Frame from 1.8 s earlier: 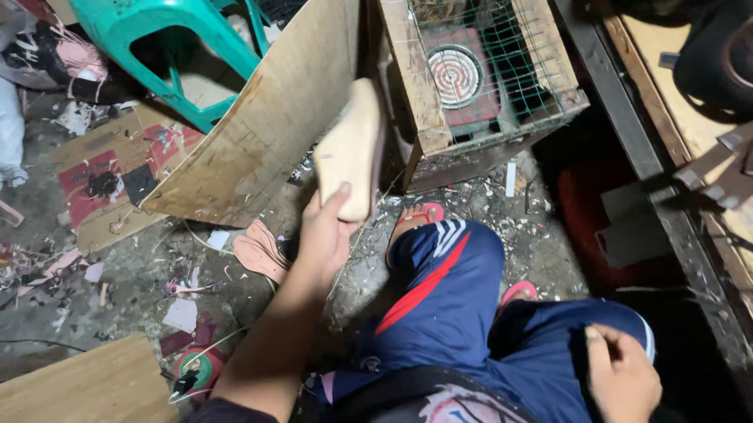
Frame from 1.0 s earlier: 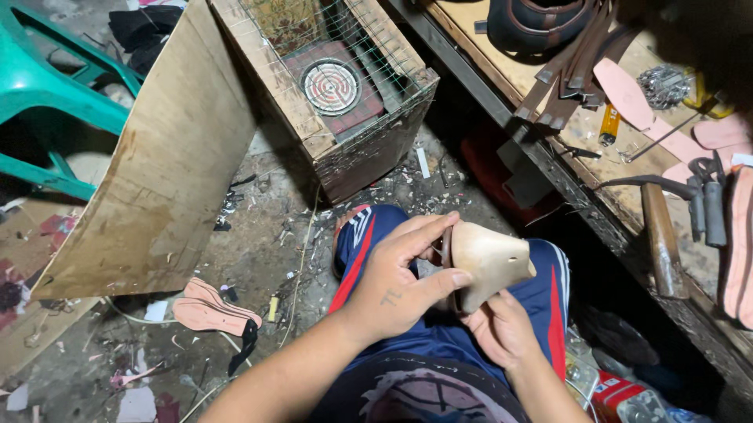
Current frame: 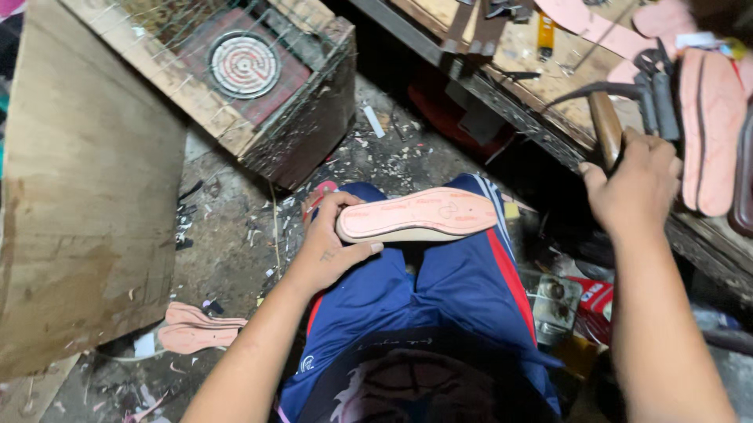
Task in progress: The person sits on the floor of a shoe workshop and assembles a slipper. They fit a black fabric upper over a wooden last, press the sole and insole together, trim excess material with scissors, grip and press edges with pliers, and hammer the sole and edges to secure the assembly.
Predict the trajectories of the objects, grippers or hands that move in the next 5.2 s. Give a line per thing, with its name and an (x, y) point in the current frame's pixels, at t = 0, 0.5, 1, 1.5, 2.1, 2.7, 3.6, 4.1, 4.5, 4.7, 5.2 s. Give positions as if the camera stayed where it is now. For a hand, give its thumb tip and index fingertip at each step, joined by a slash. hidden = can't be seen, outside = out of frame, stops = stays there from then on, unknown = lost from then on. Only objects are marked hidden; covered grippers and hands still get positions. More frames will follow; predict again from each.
wooden shoe last with pink insole: (416, 216) (433, 205) (436, 197) (432, 196) (433, 197) (426, 208) (428, 197) (470, 253) (463, 253) (465, 220) (372, 168)
wooden-handled cobbler's hammer: (608, 132) (525, 216) (429, 249) (421, 252) (436, 247) (537, 231) (516, 309) (529, 299) (529, 299) (529, 299) (513, 298)
left hand: (375, 247)/(356, 202) (406, 243)/(386, 206) (406, 238)/(389, 200) (404, 236)/(386, 200) (402, 237)/(387, 201) (389, 247)/(380, 206) (418, 244)/(430, 173) (454, 267)/(478, 262) (449, 265)/(477, 268) (442, 212)/(487, 225) (327, 132)/(380, 137)
right hand: (587, 172)/(626, 139) (513, 253)/(498, 236) (440, 273)/(433, 269) (431, 281)/(430, 279) (432, 278)/(432, 271) (530, 250)/(513, 250) (525, 345)/(515, 338) (547, 236)/(542, 194) (523, 209)/(511, 189) (517, 169)/(517, 138) (499, 314)/(517, 284)

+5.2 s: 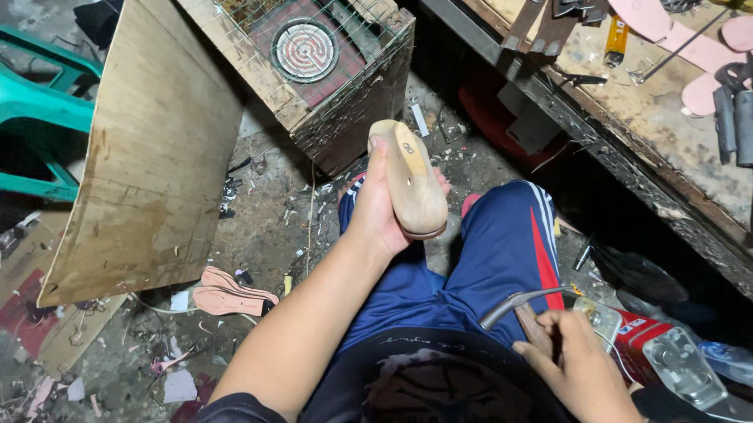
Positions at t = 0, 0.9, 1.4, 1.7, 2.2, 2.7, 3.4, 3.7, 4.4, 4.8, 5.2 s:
wooden shoe last with pink insole: (409, 179) (375, 237) (439, 246) (431, 243) (439, 245) (436, 245) (434, 253) (416, 257) stops
wooden-handled cobbler's hammer: (538, 335) (665, 154) (659, 158) stops
black fabric shoe upper with brown trim: outside outside outside outside outside outside outside (540, 17) outside (574, 3) (584, 18)
left hand: (371, 139)/(422, 149) (381, 232)/(395, 218) (454, 229)/(447, 212) (428, 188)/(427, 177) (425, 222)/(417, 199) (420, 216)/(415, 199) (417, 224)/(413, 206) (408, 210)/(409, 202) (474, 57)/outside (527, 79)/(528, 47) (488, 91)/(512, 37)
right hand: (520, 347)/(545, 318) (637, 152)/(667, 147) (577, 209)/(585, 194) (516, 219)/(515, 212) (499, 163)/(505, 156) outside (561, 48)/(577, 39) (579, 61)/(583, 42) (585, 94)/(584, 75) (566, 110)/(564, 94) (558, 157)/(561, 140)

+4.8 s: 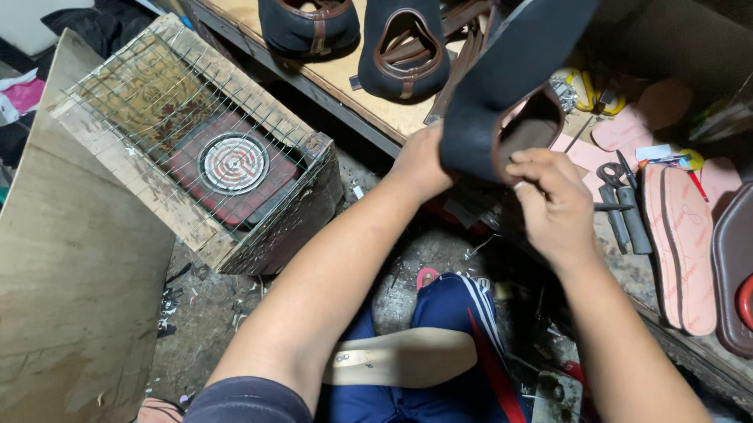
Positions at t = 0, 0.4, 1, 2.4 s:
black fabric shoe upper with brown trim: (508, 92) (525, 111) (386, 262) (401, 340)
left hand: (475, 154)/(470, 125) (442, 173)/(455, 122) (329, 331)/(345, 301) outside/(294, 331)
right hand: (522, 184)/(517, 170) (530, 236)/(529, 220) (446, 381)/(450, 360) (466, 329)/(463, 300)

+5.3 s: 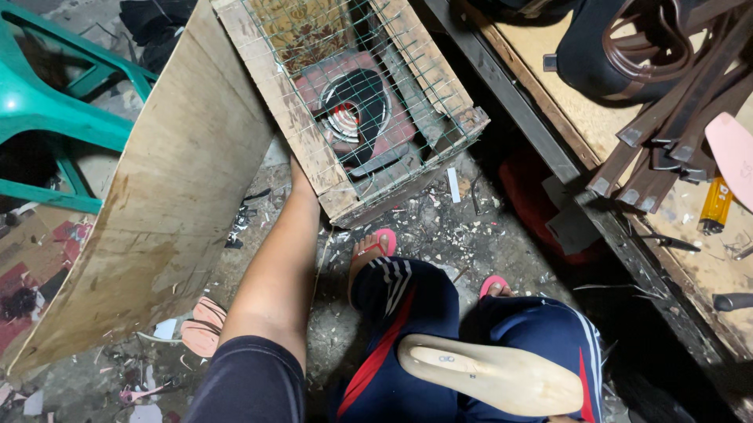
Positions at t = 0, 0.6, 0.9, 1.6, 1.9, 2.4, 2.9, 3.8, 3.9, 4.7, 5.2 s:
wooden shoe last with pink insole: (491, 375) (491, 375) (491, 375) (491, 375) (491, 375) (499, 368) (518, 363) (513, 357) (512, 356) outside (482, 402)
black fabric shoe upper with brown trim: (356, 112) (246, 223) (474, 409) (495, 390) (489, 382) (537, 397) (553, 393) (546, 386) (544, 385) outside (508, 390)
left hand: (320, 130)/(320, 129) (201, 280)/(230, 255) (376, 384)/(382, 340) (389, 355)/(377, 319) (393, 361)/(382, 327) (415, 367)/(425, 342) (457, 354)/(455, 338) (446, 341)/(454, 339) (444, 341)/(453, 337) outside/(572, 379) (532, 336)/(522, 316)
right hand: (544, 405)/(549, 401) outside outside/(565, 407) (591, 401)/(591, 401) (574, 399)/(573, 401) (630, 419)/(635, 422) (639, 415)/(647, 420) (636, 410)/(640, 411) (637, 410)/(640, 411) (612, 368)/(609, 360) (561, 308)/(552, 287)

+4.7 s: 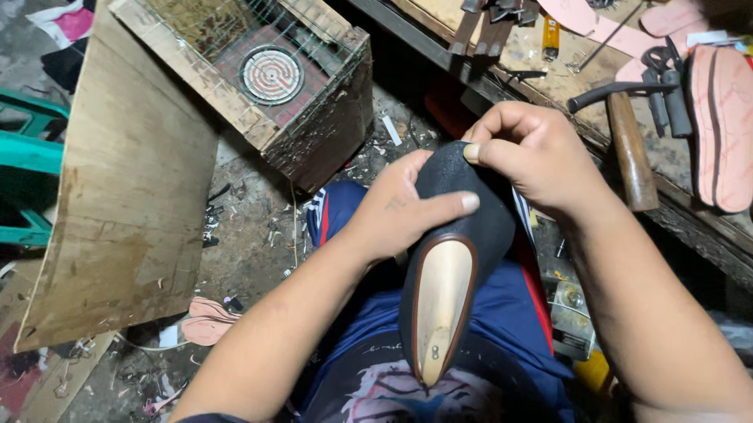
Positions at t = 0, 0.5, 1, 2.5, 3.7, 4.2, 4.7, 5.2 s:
wooden shoe last with pink insole: (445, 282) (410, 255) (357, 201) (343, 205) (300, 192) (303, 190) (406, 230) (404, 187)
black fabric shoe upper with brown trim: (454, 241) (430, 219) (371, 204) (358, 200) (350, 199) (410, 215) (438, 245) (432, 238)
left hand: (463, 202)/(460, 176) (425, 160)/(422, 157) (332, 150)/(339, 151) (301, 175)/(325, 171) (365, 190)/(340, 173) (424, 244)/(386, 198) (443, 234)/(442, 217) (438, 223)/(445, 196)
right hand: (477, 149)/(475, 146) (443, 134)/(437, 125) (431, 234)/(422, 245) (424, 236)/(421, 236) (410, 215)/(399, 189) (439, 216)/(463, 172) (465, 200)/(455, 192) (454, 177)/(451, 179)

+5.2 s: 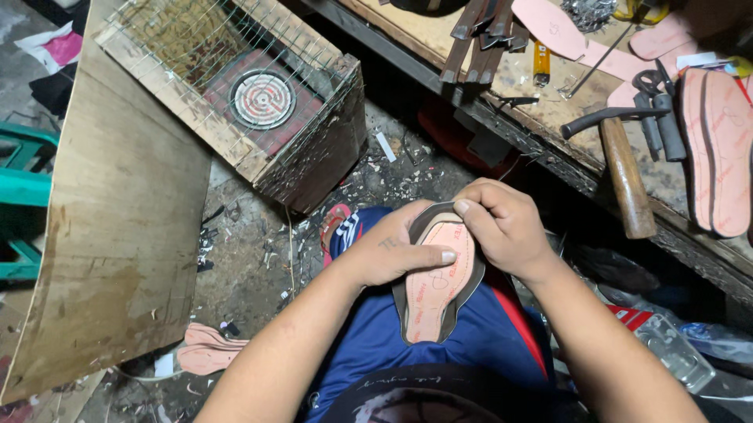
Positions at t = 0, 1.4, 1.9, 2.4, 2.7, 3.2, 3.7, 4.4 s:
wooden shoe last with pink insole: (437, 277) (342, 228) (339, 220) (339, 226) (332, 226) (347, 224) (365, 250) (366, 252)
wooden-handled cobbler's hammer: (622, 167) (611, 165) (584, 153) stops
black fabric shoe upper with brown trim: (442, 270) (341, 224) (341, 218) (339, 224) (333, 223) (351, 218) (408, 268) (412, 270)
gray-handled pincer pliers: (658, 115) (658, 115) (646, 105) (646, 90) (685, 63) (491, 244) (474, 303) (462, 302)
left hand: (449, 256)/(453, 224) (338, 211)/(334, 182) (336, 204)/(335, 179) (335, 209)/(331, 180) (327, 205)/(324, 176) (353, 216)/(343, 174) (423, 274)/(431, 234) (425, 278)/(429, 240)
right hand: (463, 206)/(460, 208) (593, 201)/(626, 163) (615, 147)/(630, 138) (628, 112)/(640, 108) (700, 86)/(698, 82) (503, 253)/(478, 229) (478, 322)/(485, 318) (465, 311)/(484, 288)

